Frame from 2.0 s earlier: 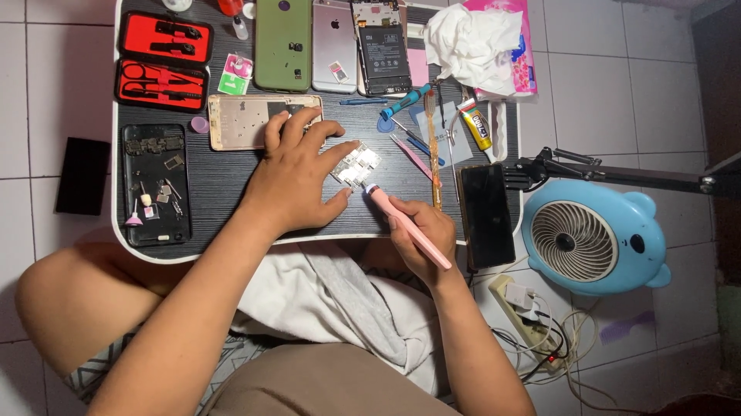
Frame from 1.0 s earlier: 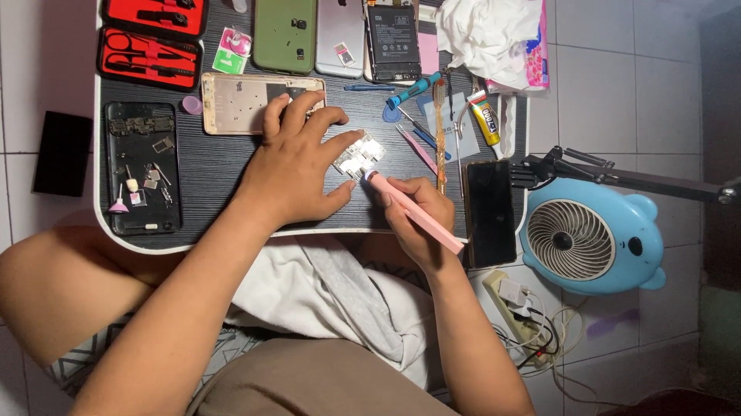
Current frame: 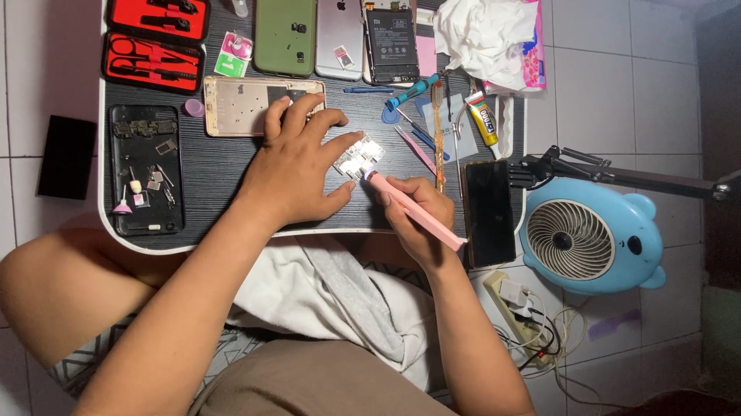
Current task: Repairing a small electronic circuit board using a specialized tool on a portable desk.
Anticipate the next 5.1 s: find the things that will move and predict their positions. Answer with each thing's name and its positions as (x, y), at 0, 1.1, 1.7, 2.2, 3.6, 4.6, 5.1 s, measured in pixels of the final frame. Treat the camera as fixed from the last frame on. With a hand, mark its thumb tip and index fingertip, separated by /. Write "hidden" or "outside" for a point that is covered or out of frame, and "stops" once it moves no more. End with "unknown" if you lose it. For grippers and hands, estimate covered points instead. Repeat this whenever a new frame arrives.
left hand: (347, 184)/(352, 141) (347, 183)/(353, 140) (348, 184)/(354, 141) (347, 183)/(353, 139) (347, 179)/(354, 133) (348, 178)/(356, 127) (346, 176)/(354, 126)

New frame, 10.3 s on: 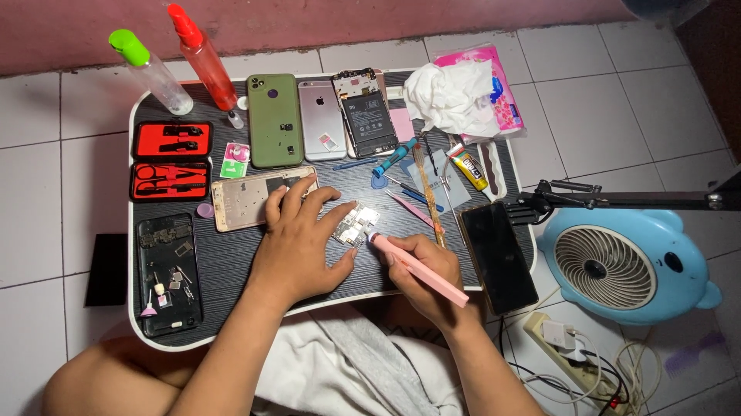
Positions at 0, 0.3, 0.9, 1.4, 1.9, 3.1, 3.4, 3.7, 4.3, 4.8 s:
pink pen-shaped rotary tool: (419, 269) (418, 270) (456, 257) (446, 274) (433, 282) (432, 264) (441, 270) stops
small circuit board with silver shields: (357, 224) (356, 225) (353, 225) (357, 235) (356, 242) (368, 241) (366, 239) (365, 237) (370, 237) (371, 237)
left hand: (350, 253)/(352, 207) (351, 253)/(352, 207) (349, 254)/(348, 207) (358, 260)/(352, 217) (368, 271)/(352, 220) (368, 266)/(364, 217) (368, 264)/(364, 216) (366, 262)/(362, 216) (369, 263)/(366, 217) (372, 263)/(367, 219)
right hand: (390, 258)/(390, 245) (390, 258)/(389, 243) (441, 241)/(421, 233) (427, 257)/(414, 244) (416, 268)/(406, 249) (408, 257)/(396, 239) (398, 259)/(396, 247) stops

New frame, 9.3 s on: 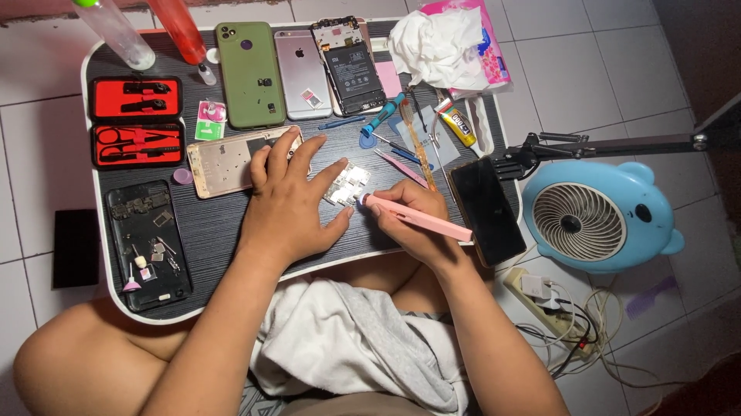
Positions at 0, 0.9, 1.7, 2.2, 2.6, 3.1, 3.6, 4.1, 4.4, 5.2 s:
left hand: (348, 210)/(342, 166) (348, 210)/(342, 166) (346, 211)/(342, 165) (346, 211)/(342, 165) (347, 210)/(341, 166) (346, 210)/(342, 166) (346, 211)/(342, 165) (345, 212)/(343, 167) (342, 210)/(336, 172) (343, 210)/(332, 181)

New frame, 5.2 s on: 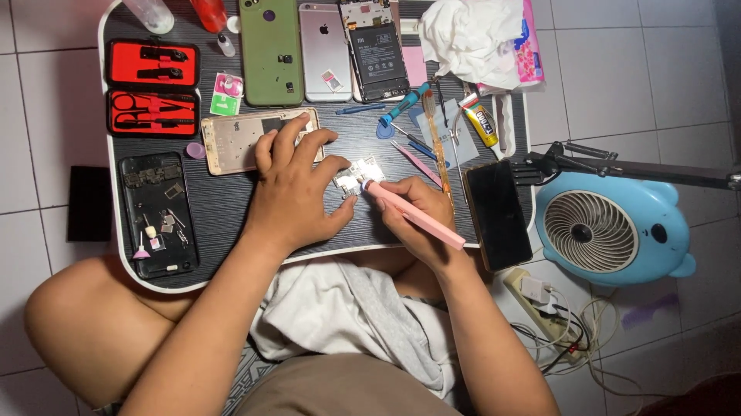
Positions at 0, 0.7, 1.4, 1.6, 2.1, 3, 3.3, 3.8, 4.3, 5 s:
pink pen-shaped rotary tool: (415, 215) (416, 216) (417, 219) (419, 220) (421, 221) (420, 222) (419, 221) (409, 227) (396, 235) (398, 233)
right hand: (383, 203)/(383, 187) (384, 202)/(383, 188) (387, 205)/(388, 191) (389, 203)/(390, 189) (391, 205)/(392, 191) (388, 206)/(390, 193) (391, 205)/(392, 191) (382, 208)/(386, 193) (377, 222)/(384, 203) (379, 218)/(386, 204)

